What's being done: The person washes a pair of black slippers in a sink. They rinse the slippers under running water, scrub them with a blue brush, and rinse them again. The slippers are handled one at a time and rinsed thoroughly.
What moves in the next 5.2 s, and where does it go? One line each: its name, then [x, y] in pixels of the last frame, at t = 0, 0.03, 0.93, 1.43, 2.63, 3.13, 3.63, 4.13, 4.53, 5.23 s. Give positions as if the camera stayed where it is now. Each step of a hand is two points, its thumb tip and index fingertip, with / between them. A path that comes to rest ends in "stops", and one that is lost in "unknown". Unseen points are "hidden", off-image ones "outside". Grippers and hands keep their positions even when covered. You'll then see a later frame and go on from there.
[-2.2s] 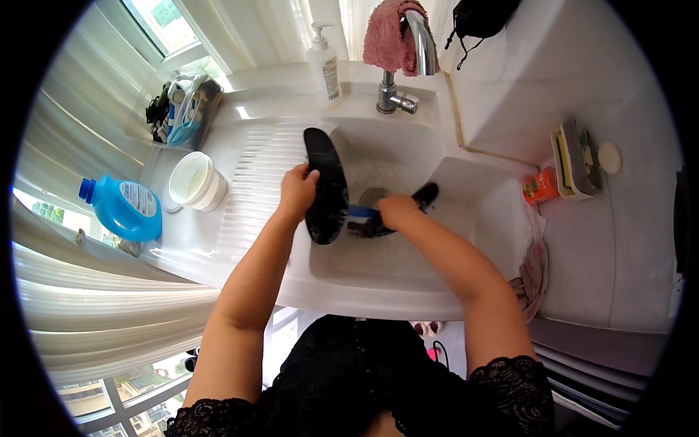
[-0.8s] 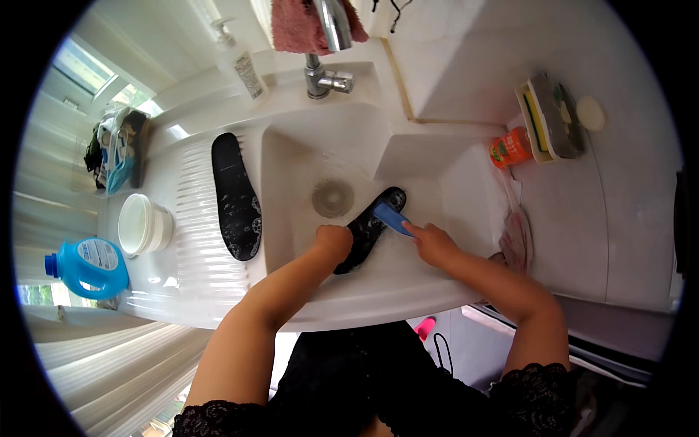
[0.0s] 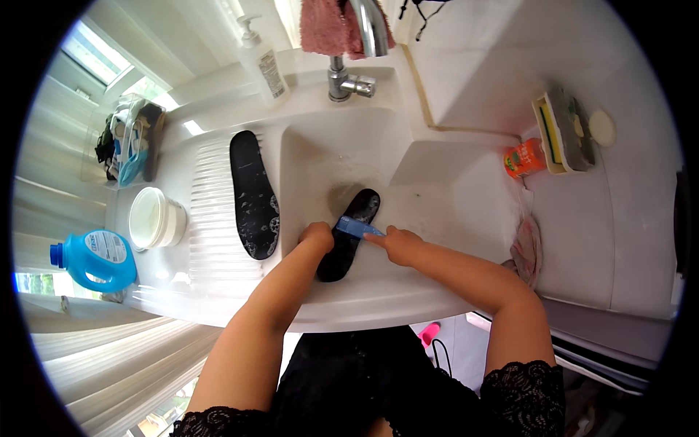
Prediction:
black insole: [348, 236] [346, 235] [359, 220] [358, 216] [357, 216] [353, 224] [354, 223] [356, 220] [359, 224] [358, 171]
blue scrub brush: [363, 231] [362, 228] [379, 206] [375, 183] [365, 216] [378, 197] [360, 223] [358, 225] [379, 236] [406, 206]
left hand: [329, 244]/[326, 238] [326, 243]/[323, 238] [356, 237]/[349, 234] [355, 239]/[350, 233] [354, 240]/[353, 229] [325, 284]/[332, 272] [324, 284]/[330, 272] [330, 274]/[331, 270] [364, 186]/[367, 172] [330, 185]/[319, 166]
right hand: [392, 246]/[366, 236] [392, 243]/[365, 235] [405, 228]/[381, 215] [392, 210]/[375, 185] [388, 241]/[366, 221] [399, 224]/[375, 209] [390, 236]/[363, 230] [388, 238]/[360, 231] [409, 245]/[382, 241] [430, 217]/[409, 212]

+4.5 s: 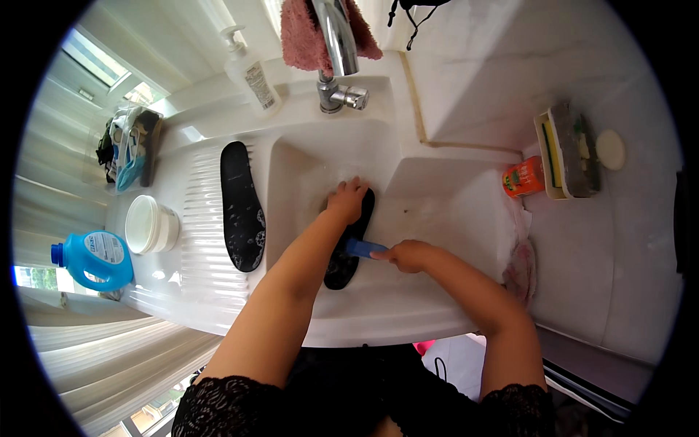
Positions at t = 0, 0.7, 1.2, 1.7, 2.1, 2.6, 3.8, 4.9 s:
black insole: [348, 238] [340, 186] [347, 225] stops
blue scrub brush: [370, 250] [399, 222] [356, 233] [359, 196] [363, 188] [365, 197] [383, 226] [368, 192]
left hand: [359, 198]/[362, 184] [318, 200]/[309, 179] [331, 280]/[341, 262] [328, 282]/[343, 264] unknown
right hand: [401, 261]/[374, 255] [423, 234]/[402, 228] [384, 242]/[360, 234] [377, 222]/[357, 204] [377, 213]/[360, 193] [381, 227]/[362, 206] [404, 255]/[384, 232] [380, 219]/[362, 197]

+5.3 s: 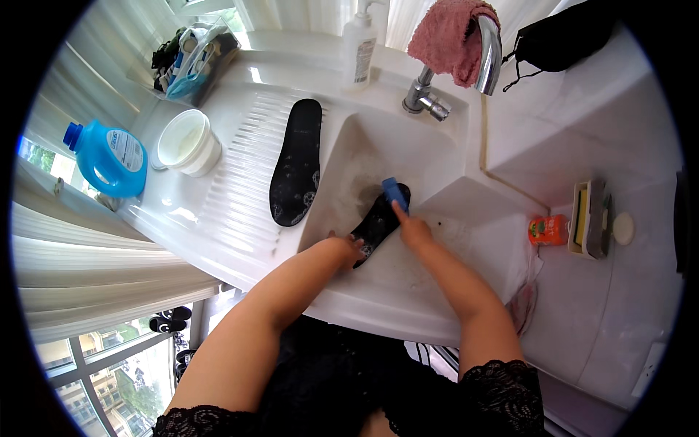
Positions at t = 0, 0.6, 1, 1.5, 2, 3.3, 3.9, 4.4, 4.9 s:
black insole: [379, 223] [377, 224] [382, 221] [378, 210] [379, 208] [379, 208] [381, 209] [388, 212] [390, 219]
blue scrub brush: [396, 198] [376, 248] [408, 244] [384, 254] [381, 238] [389, 228] [413, 189] [400, 214] [457, 281]
left hand: [347, 270]/[363, 257] [335, 256]/[336, 250] [344, 252]/[342, 255] [342, 234]/[343, 236] [346, 241]/[347, 240] [344, 232]/[343, 227] [357, 252]/[355, 233] [358, 244]/[364, 219] [381, 229]/[386, 223]
right hand: [405, 230]/[391, 207] [400, 262]/[375, 249] [424, 268]/[398, 254] [405, 272]/[379, 260] [395, 257]/[371, 245] [403, 251]/[382, 235] [414, 222]/[404, 196] [404, 242]/[392, 220] [467, 290]/[462, 272]

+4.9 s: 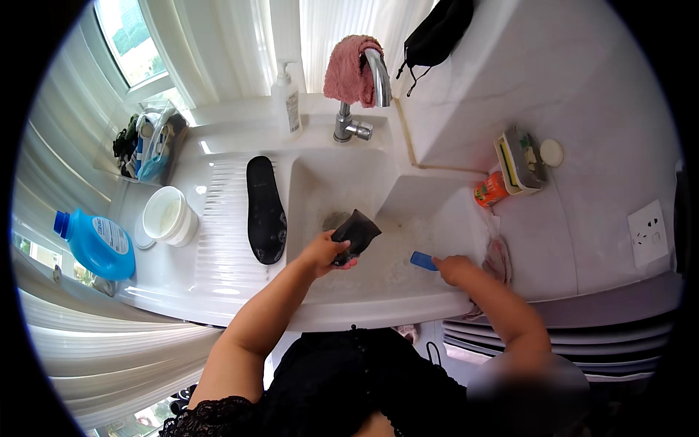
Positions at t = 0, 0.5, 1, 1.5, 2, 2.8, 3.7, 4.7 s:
black insole: [354, 234] [349, 227] [350, 233] [358, 219] [363, 217] [356, 191] [367, 194] [364, 213]
blue scrub brush: [429, 262] [424, 264] [440, 250] stops
left hand: [349, 244]/[352, 238] [338, 244]/[340, 237] [333, 236]/[326, 236] [352, 203]/[356, 211] [361, 203]/[364, 209] [361, 201]/[355, 192] [379, 167]/[369, 157] [347, 188]/[359, 200]
right hand: [446, 271]/[436, 258] [419, 266]/[418, 252] [369, 198]/[360, 209] [368, 190]/[356, 210] [371, 191]/[364, 208] [359, 131]/[365, 129] [389, 157]/[375, 163] [377, 192]/[380, 192]

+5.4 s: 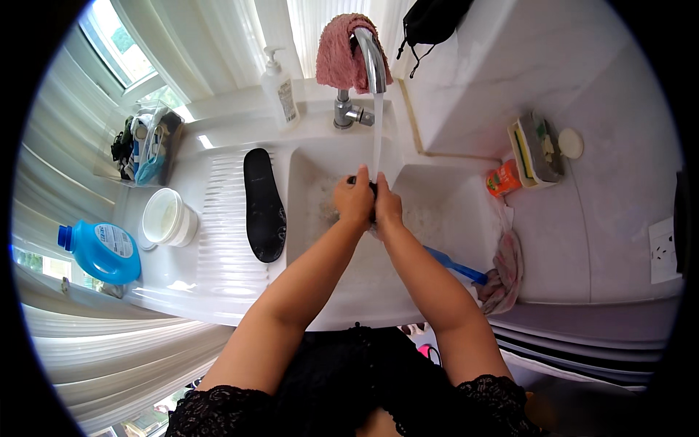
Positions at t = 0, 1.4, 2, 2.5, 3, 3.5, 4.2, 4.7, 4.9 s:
black insole: [263, 205] [263, 205] [267, 209] [342, 190] [369, 188] [360, 183] [368, 188] [373, 185] [371, 200]
black insole: [371, 197] [375, 211] [357, 186] [388, 192] [408, 189] [405, 187] [406, 182] [393, 181] [381, 203]
left hand: [363, 169]/[361, 180] [368, 188]/[374, 192] [282, 152]/[247, 145] [366, 160]/[367, 154] [376, 177]/[384, 164] [379, 148]/[382, 145] [374, 197]/[379, 189] [381, 168]/[381, 165] [371, 155]/[370, 166]
right hand: [379, 177]/[369, 193] [379, 185]/[376, 196] [371, 172]/[372, 168] [391, 163]/[396, 153] [407, 171]/[404, 160] [405, 159]/[402, 152] [396, 137]/[394, 130] [382, 125]/[379, 129] [369, 123]/[375, 143]

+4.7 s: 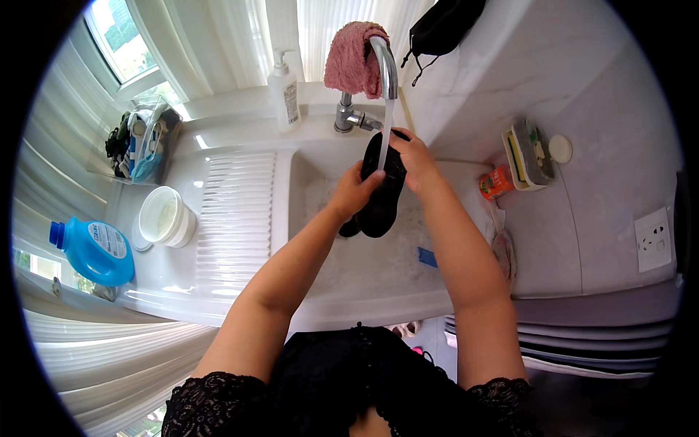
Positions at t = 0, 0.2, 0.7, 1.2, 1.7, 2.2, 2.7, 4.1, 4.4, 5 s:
black insole: [379, 186] [376, 200] [379, 215] [373, 192] [367, 213] [359, 198] [371, 199] [366, 180] [355, 176] [360, 184]
black insole: [393, 184] [381, 205] [376, 213] [375, 191] [368, 212] [360, 198] [372, 200] [368, 180] [355, 174] [360, 181]
left hand: [381, 171]/[380, 168] [373, 158]/[369, 169] [387, 169]/[377, 182] [349, 170]/[369, 188] [350, 210]/[357, 203] [346, 171]/[344, 185] [370, 180]/[365, 178] [348, 176]/[352, 174] [336, 172]/[349, 172] [342, 175]/[364, 166]
right hand: [385, 130]/[381, 133] [371, 127]/[375, 147] [397, 147]/[389, 159] [386, 177]/[385, 167] [378, 193]/[378, 180] [369, 170]/[371, 185] [382, 179]/[370, 185] [372, 192]/[374, 158] [373, 174]/[377, 157] [389, 176]/[383, 179]

